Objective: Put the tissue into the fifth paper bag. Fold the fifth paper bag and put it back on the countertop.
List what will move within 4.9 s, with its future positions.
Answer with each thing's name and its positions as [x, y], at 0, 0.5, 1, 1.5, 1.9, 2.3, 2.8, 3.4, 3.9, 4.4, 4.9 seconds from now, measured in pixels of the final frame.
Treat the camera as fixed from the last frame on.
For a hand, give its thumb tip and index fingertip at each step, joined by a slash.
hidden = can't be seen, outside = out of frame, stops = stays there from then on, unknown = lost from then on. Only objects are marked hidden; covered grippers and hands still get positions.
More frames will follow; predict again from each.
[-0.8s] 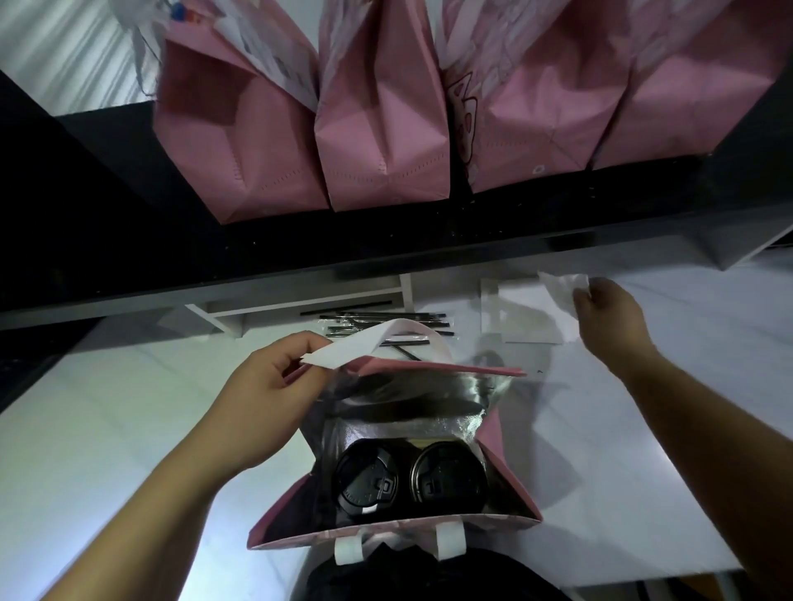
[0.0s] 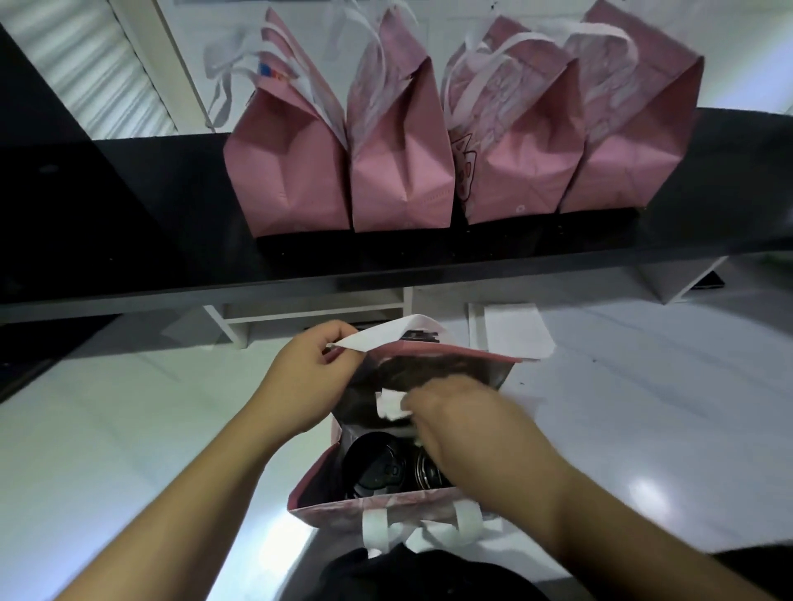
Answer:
pink patterned bag with white handles: [399, 446] [410, 463] [420, 464] [423, 468] [422, 472] [422, 469] [420, 470] [431, 469] [422, 468] [434, 467] [425, 496]
white tissue: [394, 404] [413, 470] [413, 470] hidden hidden hidden hidden hidden hidden hidden hidden
left hand: [357, 344]/[367, 349] [350, 362]/[349, 317] [322, 503]/[328, 440] [331, 463]/[313, 436] [336, 450]/[323, 422] [342, 463]/[344, 452] [348, 460]/[382, 442] [371, 456]/[380, 446] [319, 445]/[347, 428] [346, 433]/[357, 416] [333, 491]/[334, 488]
right hand: [419, 416]/[407, 415] [490, 443]/[483, 432] [500, 500]/[485, 433] [482, 446]/[503, 405] [486, 440]/[495, 413] [494, 451]/[498, 440] [470, 448]/[464, 431] [489, 448]/[490, 445] [506, 438]/[497, 430] [492, 461]/[473, 406] [479, 452]/[465, 440]

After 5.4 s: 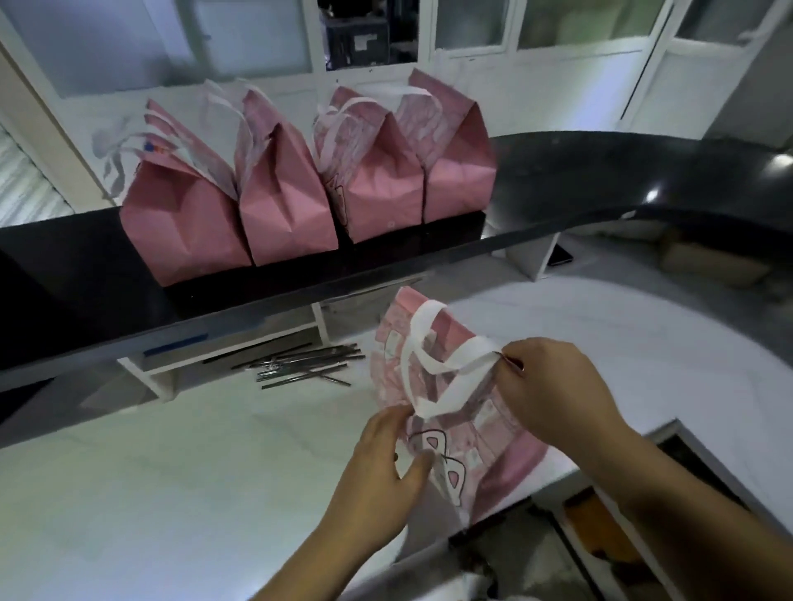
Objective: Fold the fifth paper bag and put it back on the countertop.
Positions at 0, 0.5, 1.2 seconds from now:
pink patterned bag with white handles: [452, 403] [607, 228] [560, 117]
left hand: [430, 447]/[417, 400] [605, 280]/[569, 242] [569, 150]/[541, 124]
right hand: [505, 361]/[524, 391] [647, 180]/[650, 209] [576, 73]/[583, 77]

